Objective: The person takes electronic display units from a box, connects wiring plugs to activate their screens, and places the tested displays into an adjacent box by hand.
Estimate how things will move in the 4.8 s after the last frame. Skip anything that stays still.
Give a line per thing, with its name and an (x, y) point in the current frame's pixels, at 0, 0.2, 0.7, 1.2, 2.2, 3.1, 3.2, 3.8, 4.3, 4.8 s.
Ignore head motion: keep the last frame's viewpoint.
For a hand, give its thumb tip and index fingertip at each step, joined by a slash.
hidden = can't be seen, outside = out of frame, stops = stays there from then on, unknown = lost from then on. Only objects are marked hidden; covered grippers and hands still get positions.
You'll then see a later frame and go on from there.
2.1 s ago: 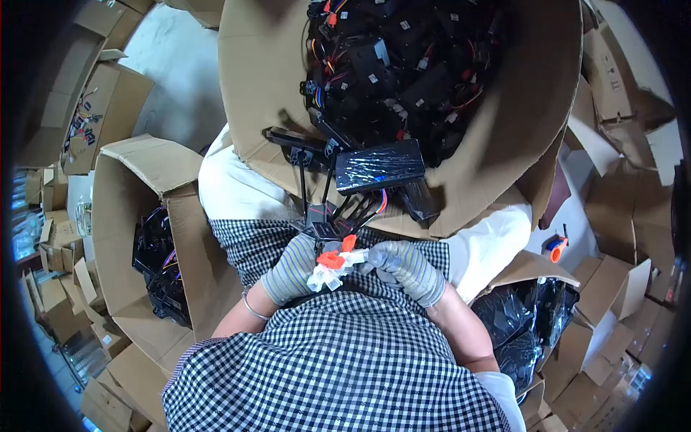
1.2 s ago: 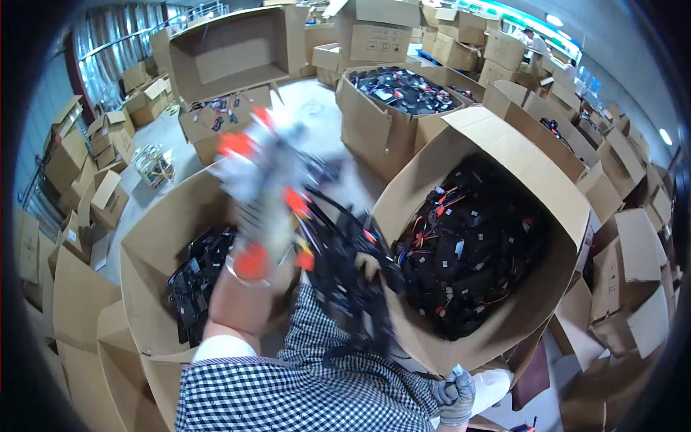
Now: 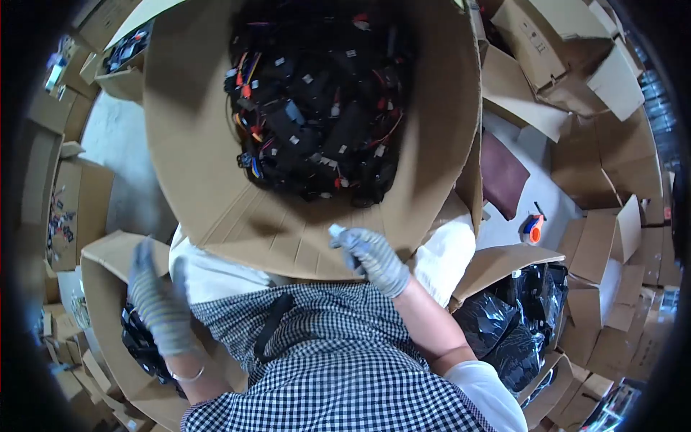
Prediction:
white test plug with cable: (337, 231) (333, 242) (334, 239) (325, 239) (307, 311) (283, 358) (283, 361) (292, 328) (308, 296) (334, 277)
black display unit with cable: hidden hidden hidden (252, 114) (237, 233) (237, 227) (229, 208) (132, 340) stops
left hand: (170, 263)/(146, 244) (321, 163)/(322, 131) (379, 40)/(375, 28) (323, 100)/(307, 84) (307, 324)/(307, 302) (244, 233)/(242, 232) (207, 236)/(204, 227) (132, 332)/(131, 317) (310, 97)/(294, 86) (223, 254)/(226, 217)
right hand: (345, 238)/(335, 246) (336, 244)/(332, 256) (340, 240)/(335, 257) (328, 240)/(324, 250) (315, 317)/(321, 314) (293, 364)/(289, 358) (294, 364)/(289, 360) (294, 333)/(298, 333) (314, 298)/(304, 299) (352, 292)/(340, 296)

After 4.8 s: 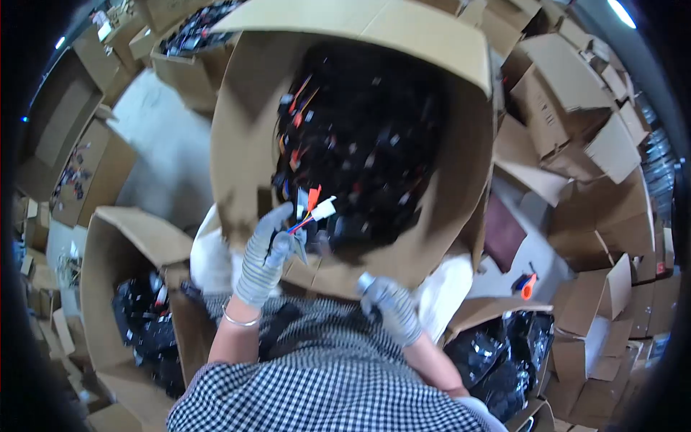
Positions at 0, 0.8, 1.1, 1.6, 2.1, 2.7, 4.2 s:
white test plug with cable: (366, 281) (314, 345) (313, 360) (316, 356) (347, 281) (345, 275) (364, 289)
black display unit with cable: (313, 229) (284, 252) (285, 250) (243, 232) (151, 282) stops
left hand: (289, 238)/(291, 211) (310, 356)/(308, 337) (294, 294)/(295, 278) (221, 246)/(229, 239) (203, 266)/(192, 242) (312, 166)/(302, 156) (253, 289)/(255, 276)
right hand: (381, 293)/(366, 299) (321, 343)/(320, 355) (311, 367)/(314, 368) (317, 362)/(315, 363) (350, 284)/(343, 292) (343, 279)/(347, 281) (367, 299)/(364, 302)

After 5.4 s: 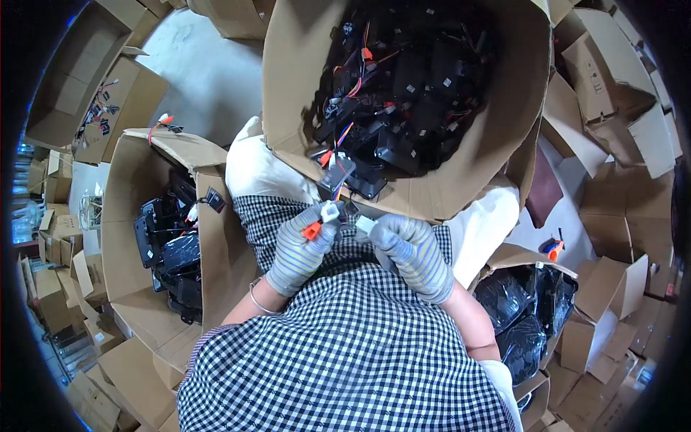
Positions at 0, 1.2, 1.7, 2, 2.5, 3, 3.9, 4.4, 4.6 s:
white test plug with cable: (365, 224) (350, 265) (363, 240) (366, 241) (367, 239) (377, 229) (387, 219) (393, 213) (378, 222)
black display unit with cable: (362, 180) (364, 166) (158, 132) (124, 240) hidden hidden hidden hidden hidden
black display unit with cable: hidden hidden hidden (360, 137) (368, 151) (376, 167) (380, 156) stops
left hand: (336, 221)/(338, 207) (345, 165)/(343, 161) (164, 167)/(171, 143) (114, 250)/(112, 242) (288, 173)/(283, 157) (334, 250)/(347, 244) (352, 243)/(362, 231) (345, 227)/(355, 212) (360, 233)/(368, 219)
right hand: (377, 229)/(364, 245) (352, 268)/(359, 270) (364, 244)/(370, 248) (368, 245)/(371, 250) (369, 244)/(365, 241) (379, 234)/(373, 233) (378, 257)/(376, 246) (399, 217)/(393, 210) (378, 236)/(374, 222)

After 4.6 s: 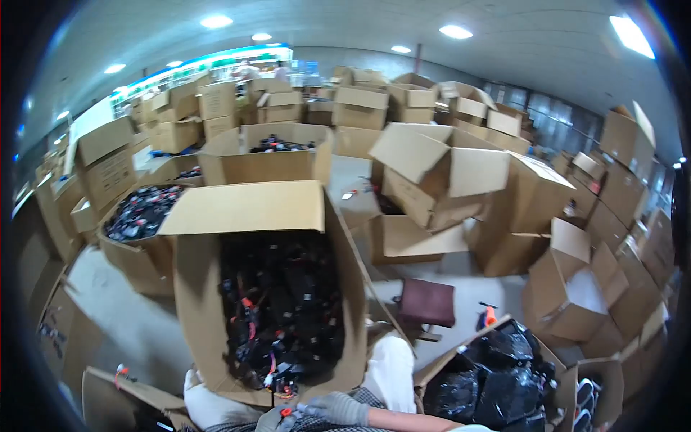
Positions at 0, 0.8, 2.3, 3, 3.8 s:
white test plug with cable: (302, 407) (302, 418) outside outside outside
black display unit with cable: (275, 369) (275, 378) (285, 408) (181, 404) (193, 409)
left hand: (294, 417)/(296, 409) (298, 423)/(301, 418) (281, 419)/(287, 425) (180, 410)/(179, 416) (195, 396)/(173, 390)
right hand: (306, 414)/(302, 409) (309, 422)/(305, 423) outside (285, 428)/(286, 429) outside

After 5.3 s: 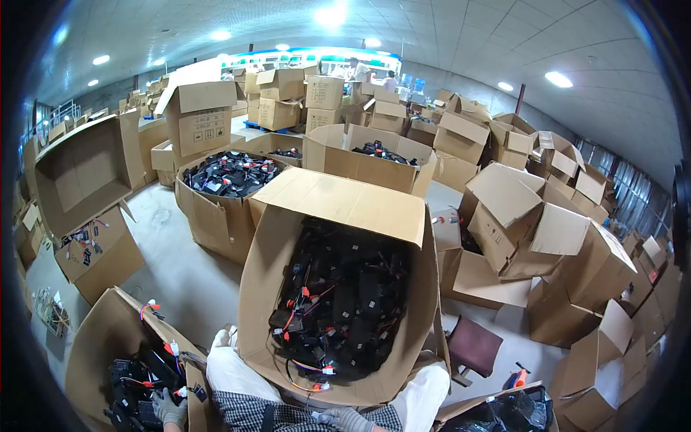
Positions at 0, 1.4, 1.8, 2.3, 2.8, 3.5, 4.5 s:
white test plug with cable: (316, 416) (346, 379) (343, 386) (344, 385) (342, 385) (341, 384) (330, 390)
left hand: (188, 405)/(163, 389) (191, 400)/(177, 393) (192, 399)/(181, 393) (192, 401)/(181, 393) (238, 398)/(229, 385) outside (322, 395)/(323, 395)
right hand: (319, 416)/(318, 419) (343, 382)/(346, 386) (345, 390)/(348, 387) (347, 393)/(343, 386) (346, 392)/(344, 387) (341, 389)/(346, 389) (336, 392)/(334, 387)

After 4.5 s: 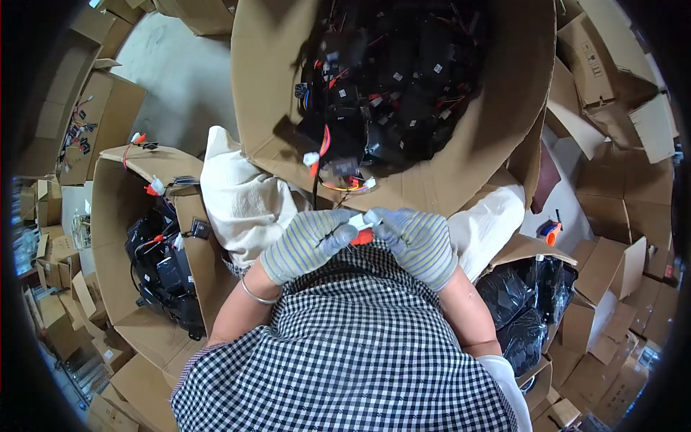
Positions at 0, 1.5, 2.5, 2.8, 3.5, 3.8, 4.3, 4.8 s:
white test plug with cable: (370, 218) (361, 241) (355, 234) (359, 233) (349, 235) (346, 233) (351, 233) (401, 229)
black display unit with cable: (318, 127) (114, 242) (180, 268) stops
black display unit with cable: hidden (279, 111) (290, 101) (276, 132) (302, 128) (317, 120) (335, 116) (305, 124)
left hand: (356, 231)/(359, 221) (125, 275)/(129, 263) (298, 205)/(301, 178) (332, 232)/(333, 210) (325, 238)/(329, 220) (329, 243)/(335, 220) (335, 239)/(335, 221) (367, 212)/(368, 201)
right hand: (380, 225)/(378, 211) (365, 248)/(367, 251) (361, 239)/(363, 247) (368, 243)/(362, 244) (361, 235)/(352, 251) (354, 232)/(347, 247) (357, 234)/(349, 246) (411, 234)/(394, 244)

